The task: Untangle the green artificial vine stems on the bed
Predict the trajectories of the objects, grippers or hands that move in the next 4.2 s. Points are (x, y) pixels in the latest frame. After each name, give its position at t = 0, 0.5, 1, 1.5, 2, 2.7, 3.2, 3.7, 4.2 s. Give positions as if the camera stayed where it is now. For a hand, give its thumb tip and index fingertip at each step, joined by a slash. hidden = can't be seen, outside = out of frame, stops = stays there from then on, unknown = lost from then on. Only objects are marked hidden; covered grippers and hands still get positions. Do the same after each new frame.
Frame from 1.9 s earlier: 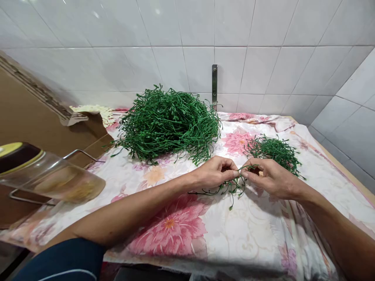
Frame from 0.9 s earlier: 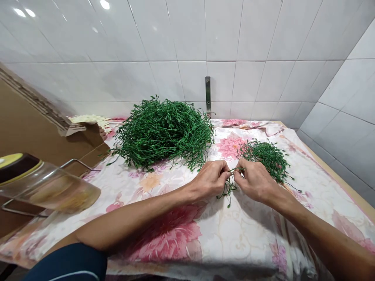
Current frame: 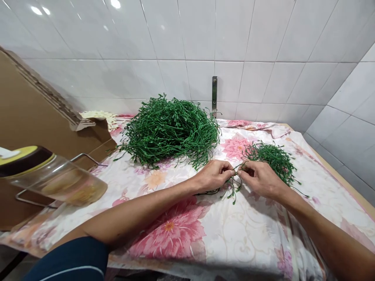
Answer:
small bunch of green vine stems: (231, 184) (230, 196) (229, 185) (231, 186) (229, 182) (231, 187) (229, 183) (231, 186) (228, 182)
left hand: (235, 173)/(231, 179) (241, 184)/(235, 187) (241, 173)/(234, 177) (242, 174)/(233, 175) (240, 172)/(233, 174) (238, 179)/(234, 177) (236, 181)/(236, 177) (232, 177)/(234, 176) (233, 177)/(232, 176)
right hand: (240, 171)/(244, 179) (248, 171)/(247, 174) (271, 149)/(271, 141) (238, 172)/(240, 176) (239, 172)/(243, 177) (239, 175)/(245, 180) (240, 175)/(245, 183) (234, 173)/(243, 180) (238, 170)/(245, 173)

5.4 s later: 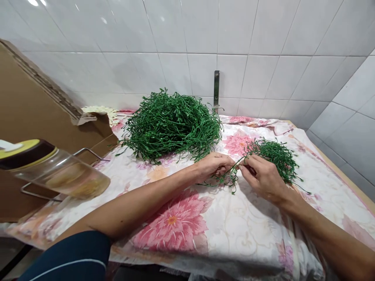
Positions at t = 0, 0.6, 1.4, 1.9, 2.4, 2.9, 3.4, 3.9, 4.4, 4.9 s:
small bunch of green vine stems: (228, 178) (230, 180) (229, 174) (232, 175) (232, 178) (233, 177) (234, 178) (232, 181) (233, 181) (236, 178)
left hand: (238, 165)/(229, 172) (244, 169)/(232, 172) (239, 159)/(230, 167) (241, 163)/(233, 168) (243, 167)/(233, 172) (243, 166)/(233, 172) (244, 168)/(233, 172) (245, 169)/(235, 172) (241, 172)/(235, 175) (239, 170)/(235, 172)
right hand: (244, 167)/(244, 172) (243, 168)/(244, 171) (277, 146)/(273, 141) (239, 169)/(241, 174) (239, 169)/(244, 176) (245, 171)/(247, 173) (241, 168)/(239, 171) (244, 172)/(243, 174) (243, 174)/(240, 171) (247, 167)/(246, 168)

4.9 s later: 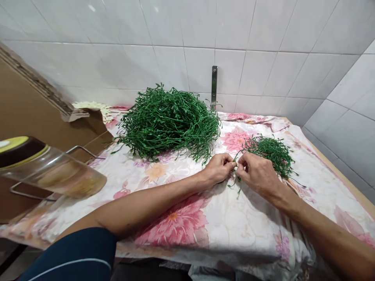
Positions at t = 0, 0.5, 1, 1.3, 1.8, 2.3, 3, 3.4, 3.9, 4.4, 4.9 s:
small bunch of green vine stems: (234, 174) (232, 171) (231, 171) (232, 169) (234, 168) (234, 168) (233, 170) (230, 174) (233, 173) (226, 165) (221, 163)
left hand: (237, 166)/(233, 168) (241, 161)/(233, 166) (241, 158)/(232, 165) (241, 159)/(234, 165) (239, 163)/(235, 164) (237, 163)/(234, 163) (243, 162)/(230, 167) (243, 166)/(229, 170) (238, 165)/(230, 169) (237, 154)/(229, 160) (233, 147)/(227, 156)
right hand: (244, 163)/(244, 164) (269, 144)/(268, 143) (239, 163)/(239, 165) (240, 164)/(239, 166) (243, 164)/(241, 166) (240, 162)/(241, 167) (242, 164)/(240, 166) (241, 168)/(238, 169) (241, 166)/(238, 167) (249, 149)/(252, 154) (272, 138)/(270, 141)

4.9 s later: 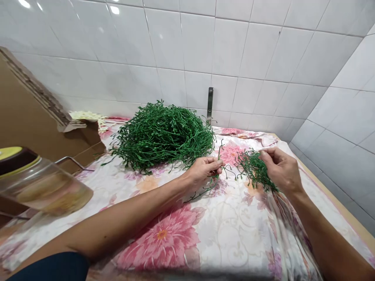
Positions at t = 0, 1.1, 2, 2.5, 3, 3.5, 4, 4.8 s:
small bunch of green vine stems: (215, 176) (221, 178) (226, 169) (226, 175) (218, 183) (219, 180) (220, 179) (223, 183)
left hand: (227, 161)/(221, 169) (232, 172)/(226, 176) (229, 172)/(224, 175) (229, 174)/(225, 178) (230, 171)/(219, 180) (229, 167)/(225, 176) (230, 166)/(228, 173) (230, 169)/(225, 175)
right hand: (262, 153)/(260, 156) (235, 174)/(235, 174) (231, 174)/(233, 181) (231, 175)/(232, 179) (232, 174)/(231, 176) (232, 171)/(231, 173) (230, 168)/(228, 170) (229, 176)/(233, 182)

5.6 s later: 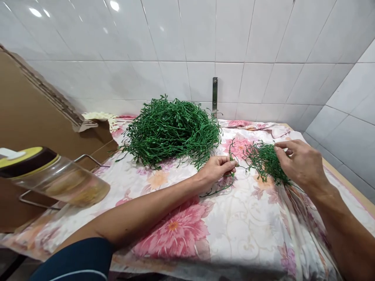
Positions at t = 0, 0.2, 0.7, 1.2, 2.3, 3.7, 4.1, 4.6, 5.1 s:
small bunch of green vine stems: (231, 173) (233, 174) (234, 179) (231, 177) (230, 177) (229, 180) (227, 180) (226, 175) (233, 171)
left hand: (241, 162)/(233, 171) (244, 165)/(235, 173) (247, 170)/(233, 178) (241, 169)/(231, 177) (237, 168)/(229, 176) (243, 172)/(230, 175) (241, 170)/(230, 174) (235, 162)/(227, 168) (237, 155)/(238, 161)
right hand: (278, 147)/(276, 146) (265, 153)/(262, 151) (239, 177)/(238, 177) (239, 173)/(237, 173) (236, 172)/(239, 173) (239, 175)/(240, 179) (239, 175)/(239, 179) (242, 171)/(244, 174) (285, 148)/(284, 145)

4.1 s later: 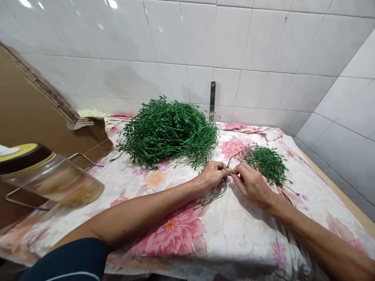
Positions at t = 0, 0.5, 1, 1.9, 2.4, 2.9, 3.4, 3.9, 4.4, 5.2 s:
small bunch of green vine stems: (223, 180) (222, 175) (229, 171) (241, 167) (303, 123) hidden hidden hidden hidden hidden
left hand: (236, 171)/(226, 175) (231, 163)/(223, 169) (233, 157)/(234, 162) (230, 154)/(233, 158) (236, 168)/(235, 169) (221, 163)/(226, 162) (213, 156)/(212, 158) (211, 143)/(216, 124) (173, 102)/(176, 97) (205, 146)/(200, 119)
right hand: (234, 175)/(234, 179) (238, 171)/(239, 174) (277, 150)/(275, 147) (239, 165)/(243, 172) (306, 130)/(307, 134) (268, 145)/(267, 143) (244, 170)/(241, 172) (243, 171)/(238, 171) (240, 172)/(234, 172) (207, 130)/(212, 116)

